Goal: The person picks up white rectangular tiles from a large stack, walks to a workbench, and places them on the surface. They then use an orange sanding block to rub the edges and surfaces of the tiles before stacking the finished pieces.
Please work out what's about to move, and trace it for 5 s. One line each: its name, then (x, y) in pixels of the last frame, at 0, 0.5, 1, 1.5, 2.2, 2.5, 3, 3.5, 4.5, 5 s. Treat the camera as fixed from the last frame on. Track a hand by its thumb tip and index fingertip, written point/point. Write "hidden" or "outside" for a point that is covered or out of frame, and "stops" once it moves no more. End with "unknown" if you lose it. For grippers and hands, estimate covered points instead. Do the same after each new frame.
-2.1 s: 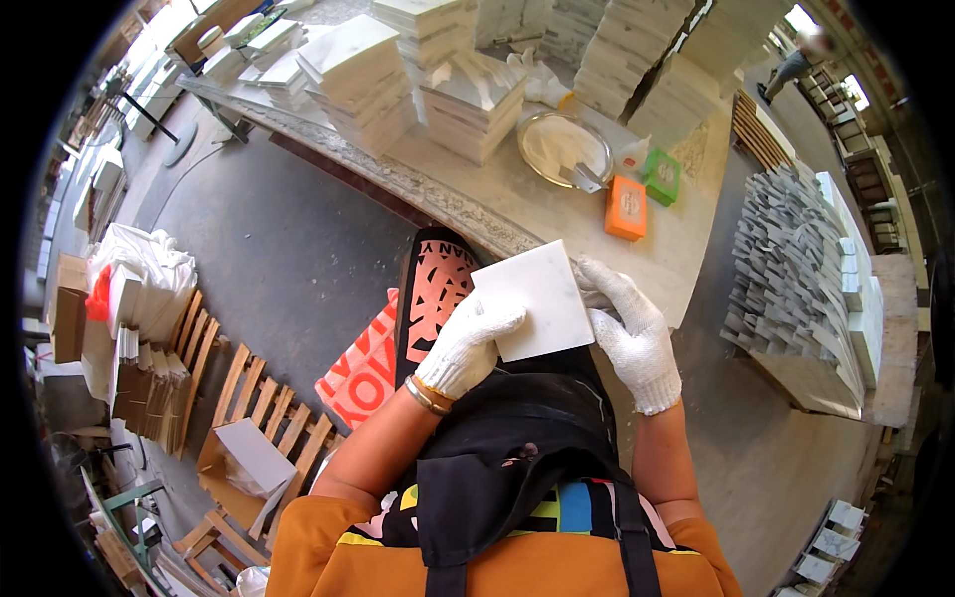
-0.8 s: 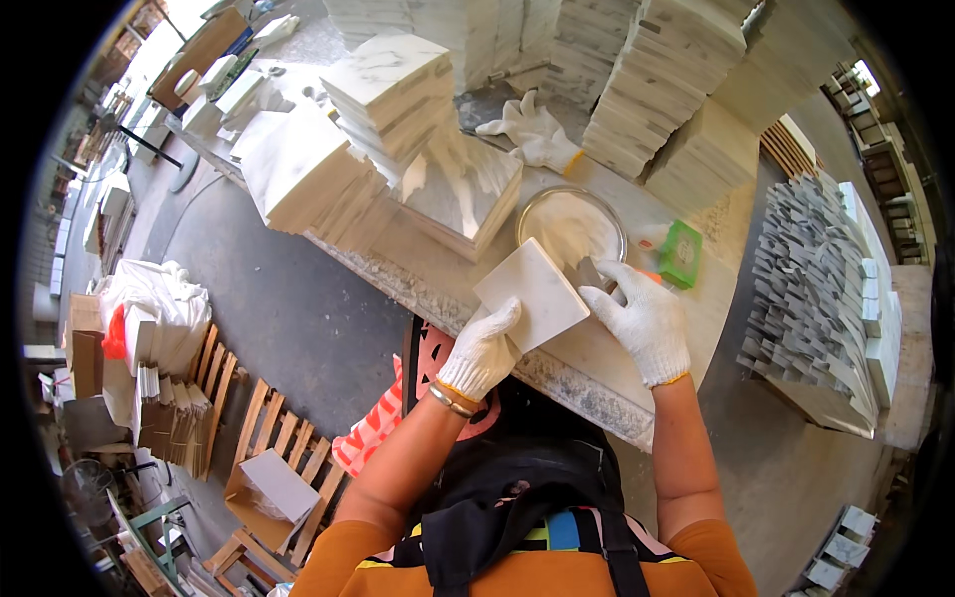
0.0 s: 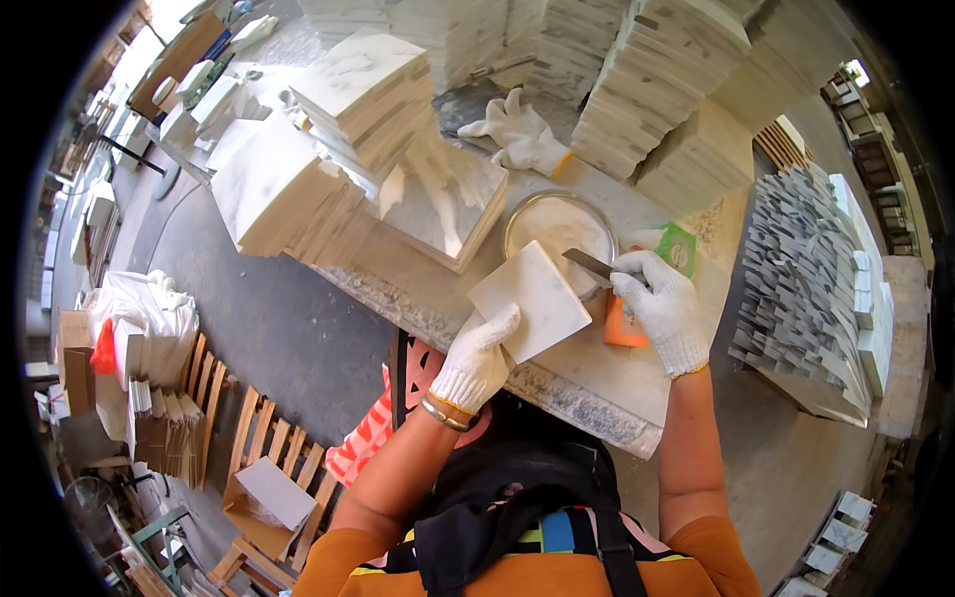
white square marble tile: (530, 301) (530, 297) (528, 298) (559, 297) (445, 326) (334, 360) (298, 375) (302, 376) (329, 374) (517, 329)
flat metal scraper blade: (592, 264) (609, 263) (587, 265) (622, 273) (608, 269) (597, 260) (598, 258) (598, 261) (598, 266) (632, 278)
left hand: (511, 309)/(516, 286) (514, 305)/(515, 282) (515, 307)/(513, 282) (545, 314)/(544, 279) (428, 346)/(430, 308) (322, 385)/(321, 349) (291, 399)/(286, 368) (291, 398)/(297, 369) (315, 399)/(326, 364) (492, 346)/(516, 308)
right hand: (621, 280)/(619, 272) (640, 281)/(633, 264) (609, 267)/(598, 261) (647, 285)/(638, 272) (635, 280)/(628, 266) (622, 271)/(617, 255) (623, 271)/(620, 254) (622, 275)/(619, 257) (622, 278)/(618, 260) (662, 292)/(653, 277)

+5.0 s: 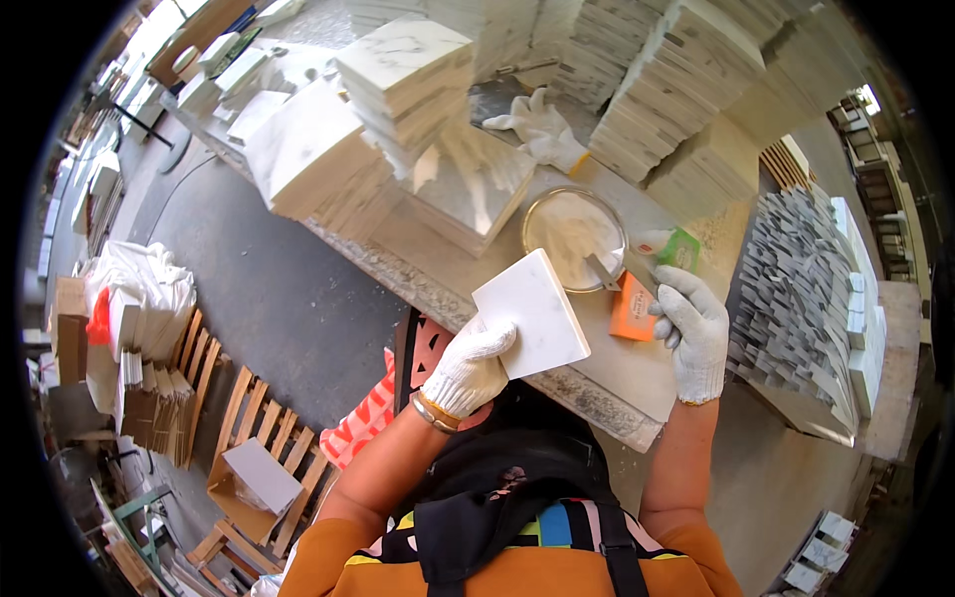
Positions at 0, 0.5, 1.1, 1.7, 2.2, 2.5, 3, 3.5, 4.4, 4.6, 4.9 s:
white square marble tile: (531, 313) (592, 291) (583, 287) (581, 288) (582, 293) (582, 297) (577, 299) (569, 299) stops
flat metal scraper blade: (642, 275) (664, 273) (647, 267) (639, 256) (644, 273) (636, 272) (643, 249) (614, 255) (616, 266) stops
small white glue bottle: (651, 243) (651, 243) (651, 243) (651, 243) (651, 243) (651, 243) (651, 243) (651, 243) (668, 253) (668, 277) (657, 292)
left hand: (509, 327)/(530, 295) (576, 294)/(591, 274) (563, 292)/(578, 276) (563, 291)/(581, 274) (560, 294)/(580, 281) (561, 295)/(583, 280) (556, 298)/(581, 283) (549, 295)/(573, 282) stops
right hand: (669, 289)/(661, 275) (686, 298)/(676, 284) (668, 296)/(663, 278) (662, 289)/(659, 269) (675, 294)/(662, 281) (669, 289)/(657, 279) (672, 273)/(660, 262) (629, 271)/(625, 258) (660, 266)/(670, 249) (662, 294)/(663, 265) (655, 318)/(651, 287)

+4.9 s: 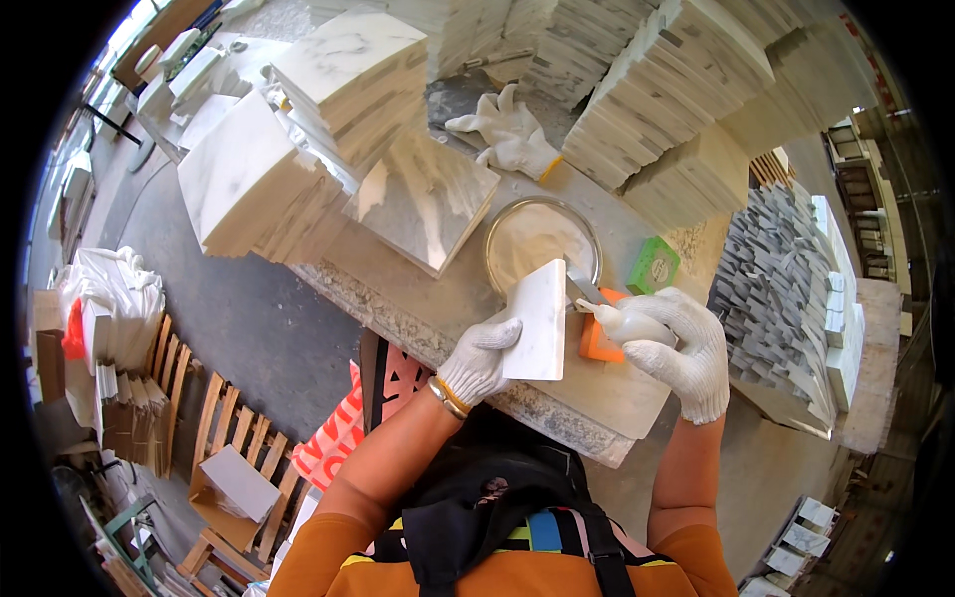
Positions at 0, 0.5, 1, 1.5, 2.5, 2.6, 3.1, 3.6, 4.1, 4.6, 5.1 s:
white square marble tile: (536, 321) (538, 321) (540, 322) (541, 323) (542, 325) (542, 326) (540, 312) (527, 306) (515, 307) (509, 304) (511, 300)
small white glue bottle: (633, 325) (623, 325) (624, 325) (624, 324) (624, 322) (624, 322) (651, 264) (618, 237) stops
right hand: (629, 354)/(626, 316) (618, 351)/(618, 315) (620, 350)/(619, 313) (620, 350)/(617, 314) (622, 348)/(619, 311) (622, 348)/(618, 312) (650, 274)/(651, 253) (612, 251)/(617, 237) (626, 292)/(632, 274) (604, 286)/(599, 272) (613, 290)/(604, 278)

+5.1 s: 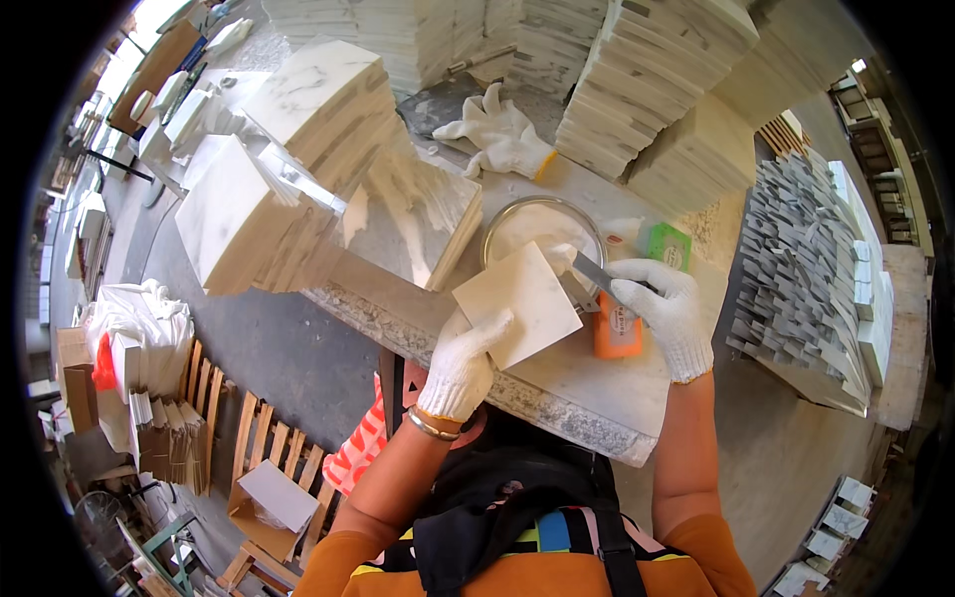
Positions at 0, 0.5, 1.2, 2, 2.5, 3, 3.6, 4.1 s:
white square marble tile: (518, 304) (524, 304) (525, 287) (525, 307) stops
flat metal scraper blade: (597, 275) (602, 288) (601, 273) (596, 272) (605, 277) (605, 300) (601, 300) (601, 279)
left hand: (502, 313)/(501, 287) (510, 314)/(509, 285) (525, 316)/(513, 280) (504, 317)/(503, 285) stops
right hand: (621, 286)/(611, 274) (624, 307)/(620, 290) (627, 302)/(624, 286) (617, 281)/(609, 271) (632, 298)/(622, 284) (632, 322)/(627, 306) (635, 325)/(631, 309) (634, 306)/(628, 290)

